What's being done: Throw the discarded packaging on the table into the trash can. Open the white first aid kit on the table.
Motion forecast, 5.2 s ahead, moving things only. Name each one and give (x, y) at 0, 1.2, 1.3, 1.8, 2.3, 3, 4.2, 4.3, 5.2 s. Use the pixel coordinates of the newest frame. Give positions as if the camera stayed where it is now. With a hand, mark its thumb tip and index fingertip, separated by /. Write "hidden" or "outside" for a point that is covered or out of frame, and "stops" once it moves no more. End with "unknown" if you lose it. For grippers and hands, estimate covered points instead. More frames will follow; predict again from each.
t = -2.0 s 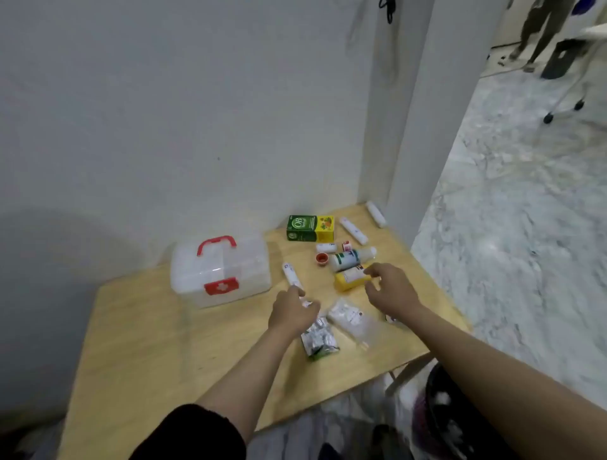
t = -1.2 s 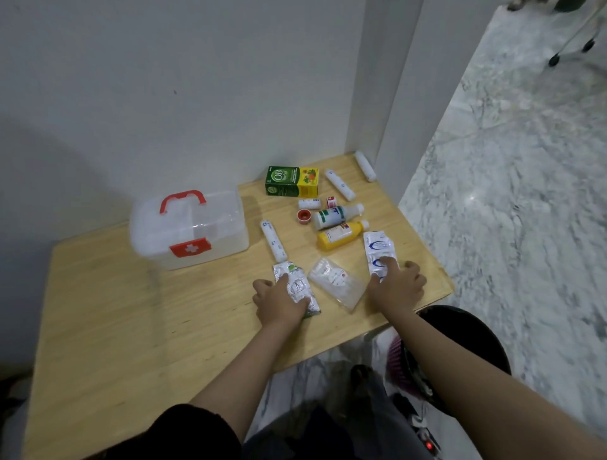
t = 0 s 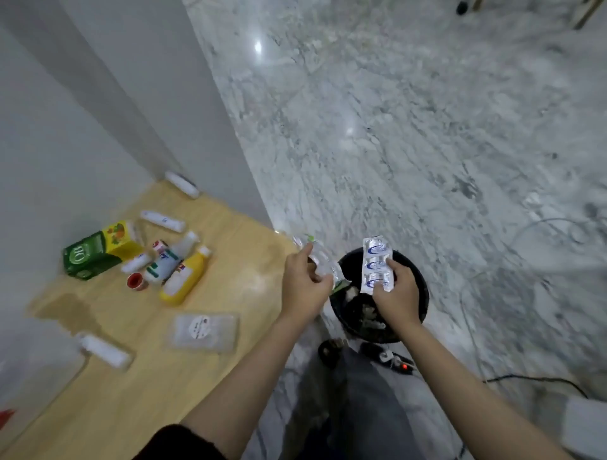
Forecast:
white first aid kit with red handle: (28, 375) (28, 375) (28, 375) (28, 375) (34, 360) (35, 363) (18, 401) (19, 398) (23, 399)
left hand: (327, 273)/(310, 242) (328, 234)/(312, 213) (268, 240)/(251, 217) outside outside (10, 447)/outside outside outside outside
right hand: (378, 283)/(386, 262) (356, 236)/(362, 224) (315, 231)/(321, 215) (52, 313)/(45, 291) (4, 393)/outside (19, 392)/outside outside (27, 459)/outside outside

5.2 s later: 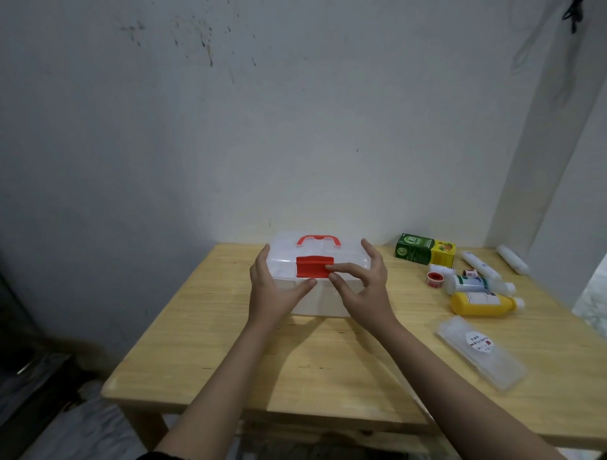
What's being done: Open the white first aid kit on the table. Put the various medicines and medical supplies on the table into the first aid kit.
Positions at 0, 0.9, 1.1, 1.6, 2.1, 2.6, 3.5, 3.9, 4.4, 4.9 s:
white first aid kit with red handle: (317, 275) (321, 271) (320, 261) (321, 256) stops
green and yellow medicine box: (425, 250) (425, 250) (425, 250) (425, 250) (425, 250) (421, 249) (340, 240) (330, 249) stops
left hand: (315, 278)/(269, 244) (309, 278)/(267, 252) (311, 266)/(273, 243) (313, 258)/(277, 236) (300, 251)/(276, 238) stops
right hand: (327, 275)/(326, 268) (355, 196)/(350, 184) (350, 193)/(351, 173) (347, 192)/(363, 169) (415, 229)/(419, 216) (427, 257)/(435, 239) (350, 240)/(347, 225) (331, 256)/(334, 244) (328, 256)/(332, 242) (427, 249)/(426, 239)

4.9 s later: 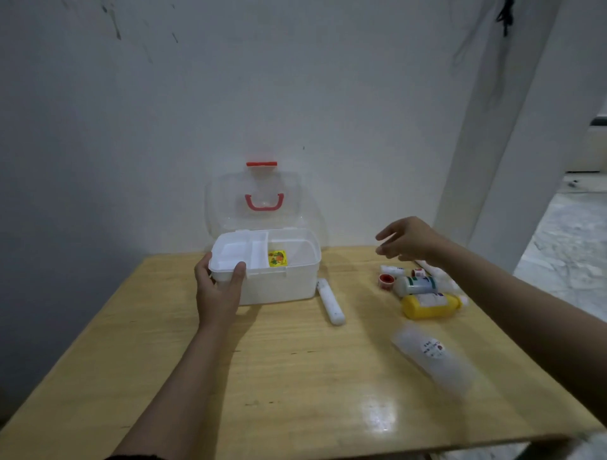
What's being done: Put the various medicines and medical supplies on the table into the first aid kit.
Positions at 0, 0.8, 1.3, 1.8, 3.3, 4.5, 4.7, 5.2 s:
white bottle with green label: (418, 285) (424, 283) (422, 280) (422, 268) (278, 254) stops
clear plastic case with round sticker: (434, 357) (434, 357) (434, 357) (434, 357) (434, 357) (436, 345) (404, 293) (303, 243)
short white gauze roll: (392, 270) (392, 270) (392, 270) (390, 254) (384, 244) stops
right hand: (380, 253)/(378, 242) (429, 282)/(432, 272) (426, 276)/(438, 271) (425, 274)/(434, 265) (286, 253)/(288, 246) (439, 363)/(450, 346) (414, 307)/(426, 290) (304, 236)/(312, 225)

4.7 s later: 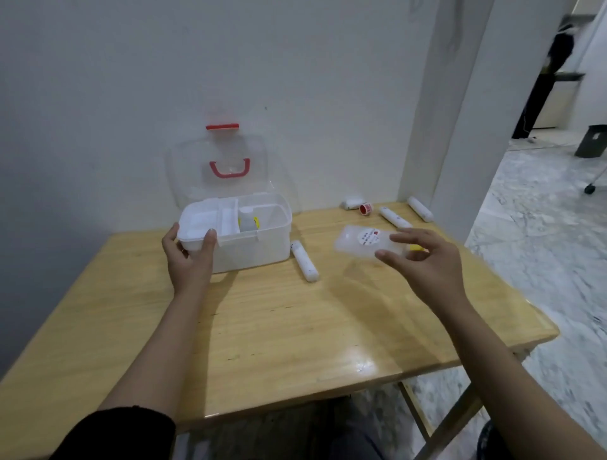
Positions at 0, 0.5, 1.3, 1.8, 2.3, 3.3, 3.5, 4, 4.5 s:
clear plastic case with round sticker: (370, 243) (273, 206) (267, 215) hidden hidden hidden hidden hidden hidden
yellow bottle with white cap: (415, 247) (415, 247) (415, 247) (415, 247) (415, 247) (377, 212) (335, 188) (276, 201) (275, 216)
left hand: (213, 232)/(180, 225) (212, 232)/(181, 224) (211, 232)/(180, 223) (209, 231)/(179, 223) (211, 230)/(178, 223) (213, 227)/(182, 215) (217, 226)/(182, 213) (219, 230)/(205, 213) (221, 229)/(216, 233)
right hand: (377, 252)/(388, 237) (270, 197)/(278, 187) (252, 219)/(259, 215) (274, 188)/(273, 185) (412, 219)/(423, 215) (396, 205)/(400, 195) (355, 179)/(360, 166) (279, 186)/(278, 173) (273, 210)/(273, 202)

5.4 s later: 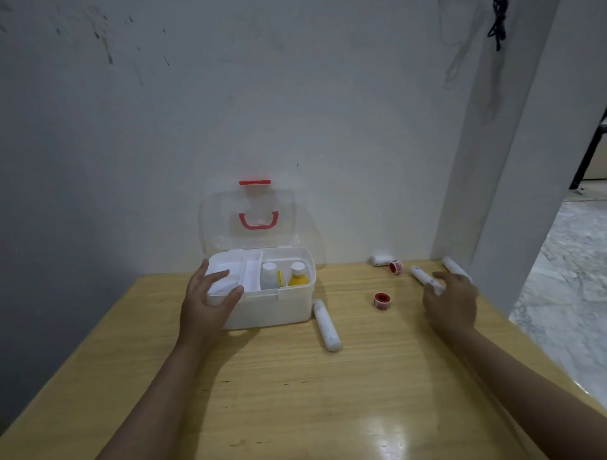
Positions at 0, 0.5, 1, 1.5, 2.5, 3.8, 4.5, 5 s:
long white bandage roll: (427, 280) (431, 280) (431, 274) (354, 247) (293, 262) stops
long white bandage roll: (455, 268) (446, 268) (439, 267) (342, 238) (303, 259) stops
red and white tape roll: (381, 301) (381, 301) (381, 301) (381, 301) hidden (399, 280) (364, 269) (256, 244)
red and white tape roll: (396, 267) (396, 267) (396, 267) hidden hidden (395, 267) (352, 255) (240, 236)
left hand: (239, 289)/(231, 272) (237, 288)/(228, 273) (239, 290)/(231, 277) (241, 291)/(232, 281) (240, 290)/(230, 282) (241, 289)/(227, 281) (239, 290)/(227, 283) (243, 288)/(205, 259)
right hand: (428, 285)/(432, 278) (428, 290)/(436, 288) (429, 285)/(432, 276) (354, 248)/(355, 239) (305, 258)/(305, 242) (390, 283)/(388, 270) (355, 278)/(351, 261) (248, 254)/(241, 240)

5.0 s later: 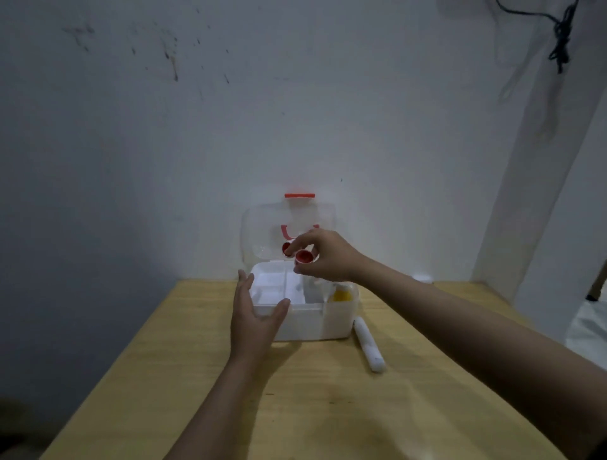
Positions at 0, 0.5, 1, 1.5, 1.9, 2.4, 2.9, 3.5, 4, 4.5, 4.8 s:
long white bandage roll: (369, 344) (369, 344) (369, 344) (369, 344) (369, 344) (369, 344) (369, 344) (362, 282) (331, 283) (305, 283) (291, 284)
red and white tape roll: (303, 257) (274, 267) (275, 269) (271, 276) stops
red and white tape roll: (288, 248) (260, 271) stops
right hand: (294, 266)/(287, 252) (263, 277)/(260, 271) (270, 279)/(266, 268) (266, 275)/(267, 267) (266, 269)/(269, 269) (272, 260)/(273, 255) (366, 325)/(367, 316) (366, 299)/(368, 291) (289, 279)/(292, 282) (281, 284)/(287, 284) (308, 264)/(310, 260)

